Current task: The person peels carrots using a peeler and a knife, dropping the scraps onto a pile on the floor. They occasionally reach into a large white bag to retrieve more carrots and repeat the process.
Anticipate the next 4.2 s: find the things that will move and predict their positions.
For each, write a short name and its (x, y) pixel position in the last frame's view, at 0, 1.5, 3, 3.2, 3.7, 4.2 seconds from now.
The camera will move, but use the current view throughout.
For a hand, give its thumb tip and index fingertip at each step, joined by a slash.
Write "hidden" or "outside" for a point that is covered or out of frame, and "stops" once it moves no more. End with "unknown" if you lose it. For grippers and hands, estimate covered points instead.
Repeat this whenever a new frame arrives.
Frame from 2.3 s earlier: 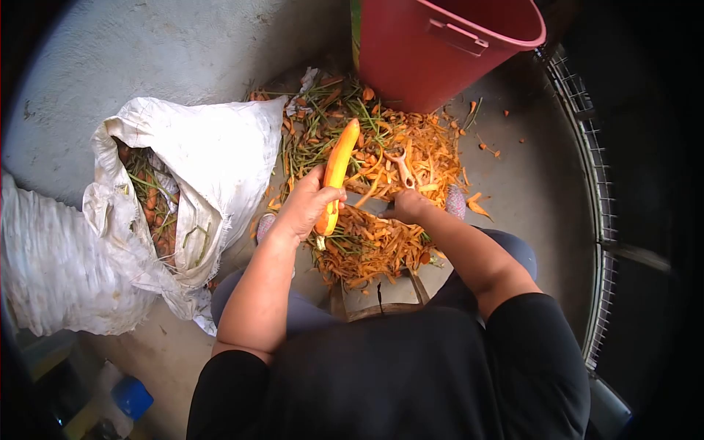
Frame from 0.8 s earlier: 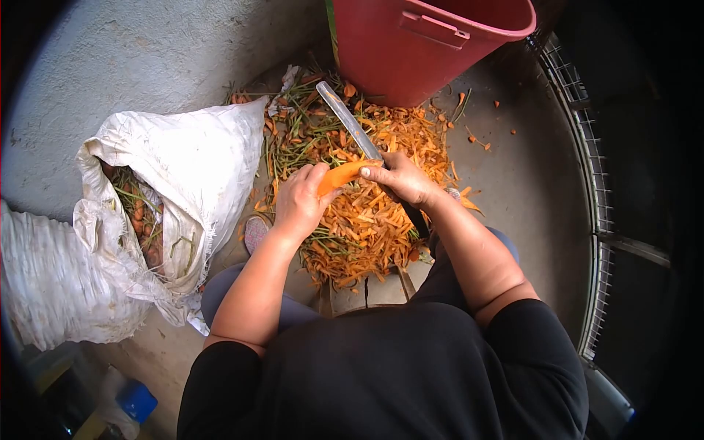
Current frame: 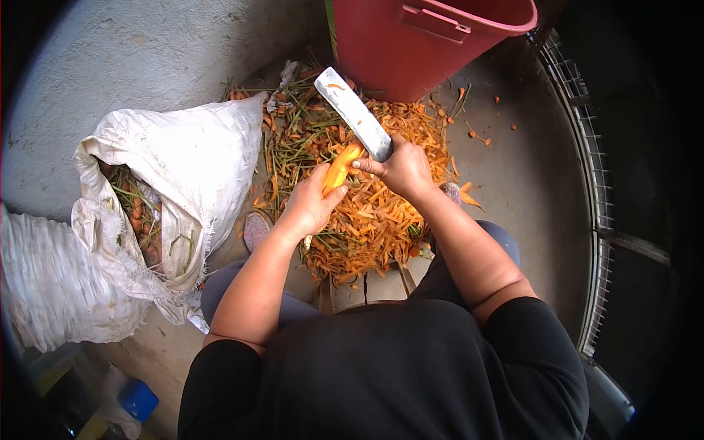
long orange carrot: (338, 173) (334, 195) (342, 164) (342, 170) (340, 163) (325, 154)
large knife with black handle: (376, 143) (352, 159) (353, 161) (349, 167) (346, 167) (370, 131)
left hand: (344, 191)/(332, 172) (332, 183)/(342, 167) (358, 197)/(349, 175) (355, 198)/(348, 181) (361, 192)/(347, 179) (340, 183)/(336, 161)
right hand: (354, 168)/(390, 150) (343, 163)/(348, 173) (338, 190)/(364, 171) (337, 194)/(358, 174) (336, 182)/(348, 185) (355, 147)/(370, 153)

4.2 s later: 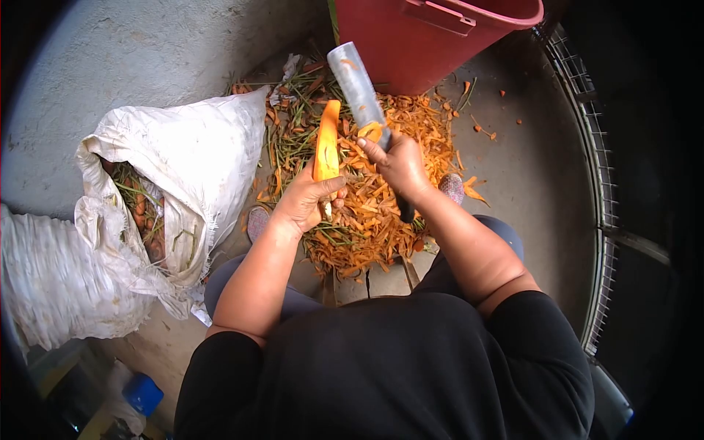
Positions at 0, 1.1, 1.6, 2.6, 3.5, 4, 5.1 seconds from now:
long orange carrot: (327, 148) (264, 151) (258, 145) (266, 146) (261, 144) (300, 163) (327, 179)
large knife with black handle: (373, 125) (333, 180) (334, 199) (342, 187) (348, 216) (336, 171) (345, 167)
left hand: (342, 178)/(339, 155) (246, 150)/(276, 150) (252, 150)/(267, 152) (249, 143)/(276, 146) (246, 142)/(267, 135) (285, 158)/(303, 164) (316, 166)/(332, 172)
right hand: (358, 142)/(373, 147) (353, 197)/(344, 162) (340, 211)/(339, 178) (358, 198)/(351, 168) (344, 200)/(329, 203) (355, 188)/(351, 160) (336, 185)/(352, 183)

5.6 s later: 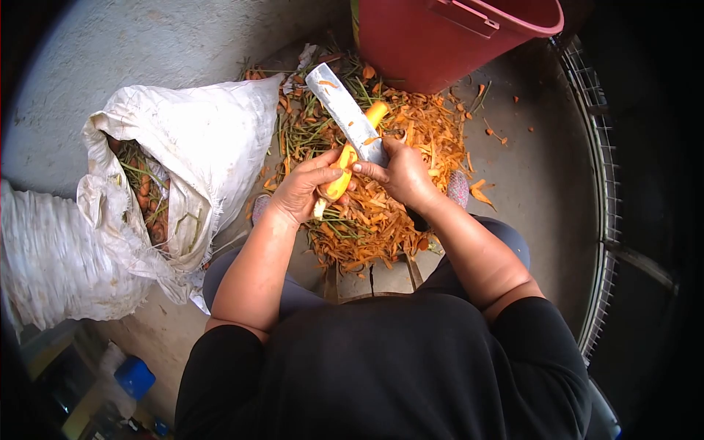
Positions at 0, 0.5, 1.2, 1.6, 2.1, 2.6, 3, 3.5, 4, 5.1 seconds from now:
long orange carrot: (349, 156) (335, 137) (360, 153) (361, 150) (344, 144) (347, 134) (348, 134) (364, 147) (368, 150) (366, 139)
large knife with black handle: (366, 143) (367, 142) (364, 151) (361, 155) (375, 128) (343, 165) (345, 163) (382, 132) (365, 155) (360, 146)
left hand: (339, 164)/(354, 149) (335, 173)/(340, 140) (366, 199)/(366, 163) (369, 196)/(366, 170) (348, 178)/(350, 158) (352, 178)/(354, 170) (357, 177)/(360, 168) (357, 176)/(360, 156) (371, 181)/(365, 176) (361, 167)/(360, 175)
right hand: (356, 168)/(378, 157) (362, 173)/(388, 160) (350, 185)/(380, 159) (348, 183)/(370, 168) (370, 154)/(382, 151) (374, 188)/(372, 178) (372, 182)/(371, 174) (372, 153)/(385, 144) (353, 180)/(372, 171) (353, 168)/(367, 174)

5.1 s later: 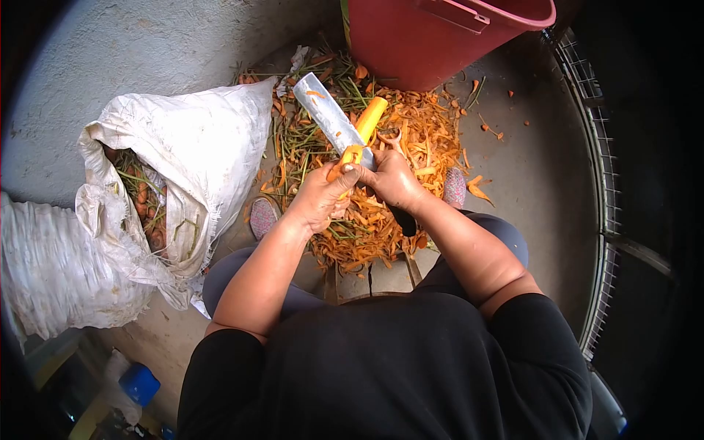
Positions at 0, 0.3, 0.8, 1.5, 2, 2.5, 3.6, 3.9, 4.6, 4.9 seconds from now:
long orange carrot: (357, 140) (351, 132) (339, 130) (331, 152) (329, 176) (336, 164) (341, 186) (335, 177) (336, 192) hidden
large knife with black handle: (353, 147) (356, 134) (366, 128) (342, 161) (346, 157) (361, 150) (355, 164) (353, 160) (393, 167) (394, 165)
left hand: (354, 169)/(353, 176) (353, 168)/(353, 165) (342, 170)/(347, 153) (323, 150)/(340, 153) (320, 150)/(342, 157) (354, 174)/(346, 156) (347, 191)/(347, 178) (337, 176)/(328, 173) (348, 159)/(342, 160) unknown
right hand: (346, 170)/(361, 175) (348, 159)/(360, 162) (363, 153)/(378, 147) (336, 197)/(358, 171) (336, 181)/(351, 177) (360, 160)/(357, 157) (348, 203)/(366, 175) (338, 179)/(352, 182) (400, 139)/(392, 169) (400, 147)/(397, 169)

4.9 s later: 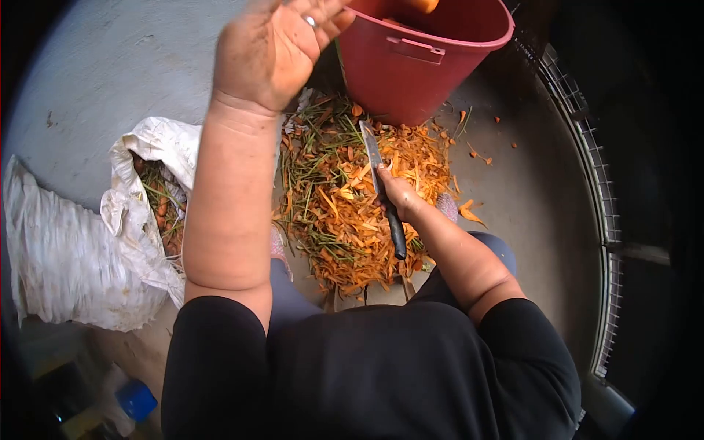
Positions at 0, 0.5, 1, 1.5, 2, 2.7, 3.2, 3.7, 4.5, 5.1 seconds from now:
large knife with black handle: (382, 187) (386, 196) (387, 206) (376, 216) stops
peach Y-shaped peeler: (382, 172) (382, 172) (382, 172) (380, 168) (379, 169) (364, 178) (372, 164) (368, 154) (345, 168) (375, 143)
thick orange carrot: hidden hidden hidden hidden hidden hidden (210, 190) (329, 178) (330, 194) (335, 195)
left hand: outside (228, 241)/(222, 239) (197, 250)/(183, 251) (182, 258)/(177, 263) (186, 254)/(184, 252) (177, 252)/(164, 245) (203, 179)/(213, 178) (319, 165)/(335, 170) (323, 178)/(340, 182) (324, 182)/(341, 188)
right hand: (379, 165)/(379, 184) (372, 181)/(376, 203) (368, 202)/(388, 214) (380, 178)/(392, 175) (379, 187)/(390, 178) (383, 183)/(389, 175) (385, 149)/(388, 152) (380, 134)/(384, 138) (357, 152)/(361, 153) (382, 130)/(389, 131)

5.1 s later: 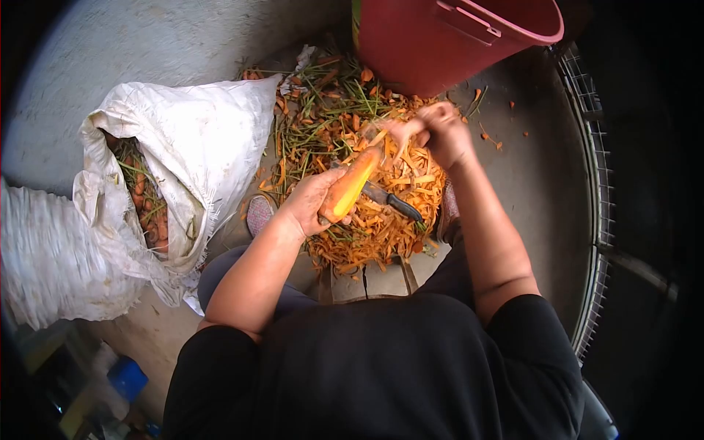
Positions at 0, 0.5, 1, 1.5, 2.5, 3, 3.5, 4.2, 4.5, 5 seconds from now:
peach Y-shaped peeler: (410, 129) (394, 140) (371, 176) (378, 164) (414, 125) (431, 122) (414, 131) (420, 124) (373, 180) (370, 182)
right hand: (417, 111)/(423, 113) (405, 119)/(411, 121) (377, 153)/(381, 153) (388, 146)/(394, 144) (430, 108)/(437, 113) (440, 109)/(443, 113) (426, 112)/(431, 116) (433, 109)/(438, 114) (379, 161)/(383, 159) (375, 167)/(380, 164)

